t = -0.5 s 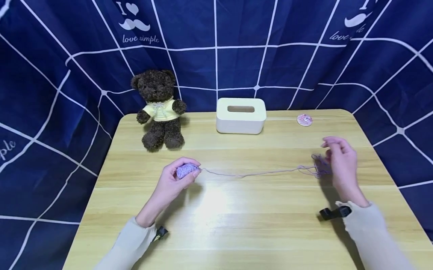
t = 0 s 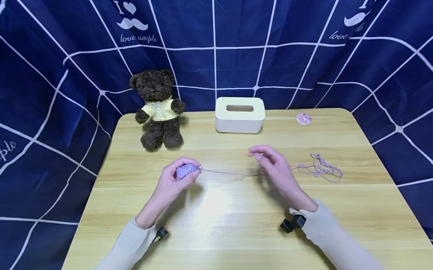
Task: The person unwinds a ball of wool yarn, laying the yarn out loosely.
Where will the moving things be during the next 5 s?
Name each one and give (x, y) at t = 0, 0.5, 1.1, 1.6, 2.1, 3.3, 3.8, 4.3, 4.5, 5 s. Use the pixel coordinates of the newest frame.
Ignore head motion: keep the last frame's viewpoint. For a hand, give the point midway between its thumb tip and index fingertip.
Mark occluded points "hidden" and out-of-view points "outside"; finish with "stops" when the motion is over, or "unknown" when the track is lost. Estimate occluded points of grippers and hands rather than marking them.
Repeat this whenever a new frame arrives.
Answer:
purple ball of yarn: (187, 171) (190, 172) (188, 174) (176, 170) (178, 176) (178, 180) (175, 178) (169, 177) stops
left hand: (204, 171) (207, 171) (205, 174) (195, 168) (196, 176) (195, 184) (190, 182) (187, 176) (186, 176) (179, 167)
right hand: (260, 153) (220, 172) (238, 168) (255, 166) (275, 153) (304, 141) (314, 139) (340, 135) (348, 135) (360, 133)

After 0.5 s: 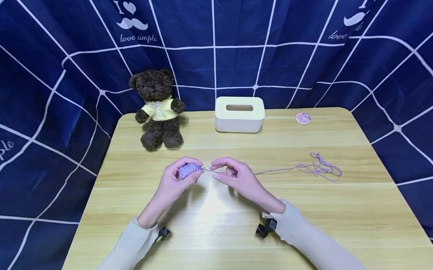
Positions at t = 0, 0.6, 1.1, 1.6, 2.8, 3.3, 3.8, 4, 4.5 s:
purple ball of yarn: (189, 171) (188, 174) (176, 170) (178, 175) (178, 180) (175, 178) (169, 176) stops
left hand: (206, 170) (205, 173) (195, 167) (196, 176) (195, 183) (190, 182) (187, 176) (185, 176) (179, 166)
right hand: (220, 171) (238, 167) (255, 165) (275, 152) (303, 141) (313, 138) (339, 134) (348, 134) (359, 132)

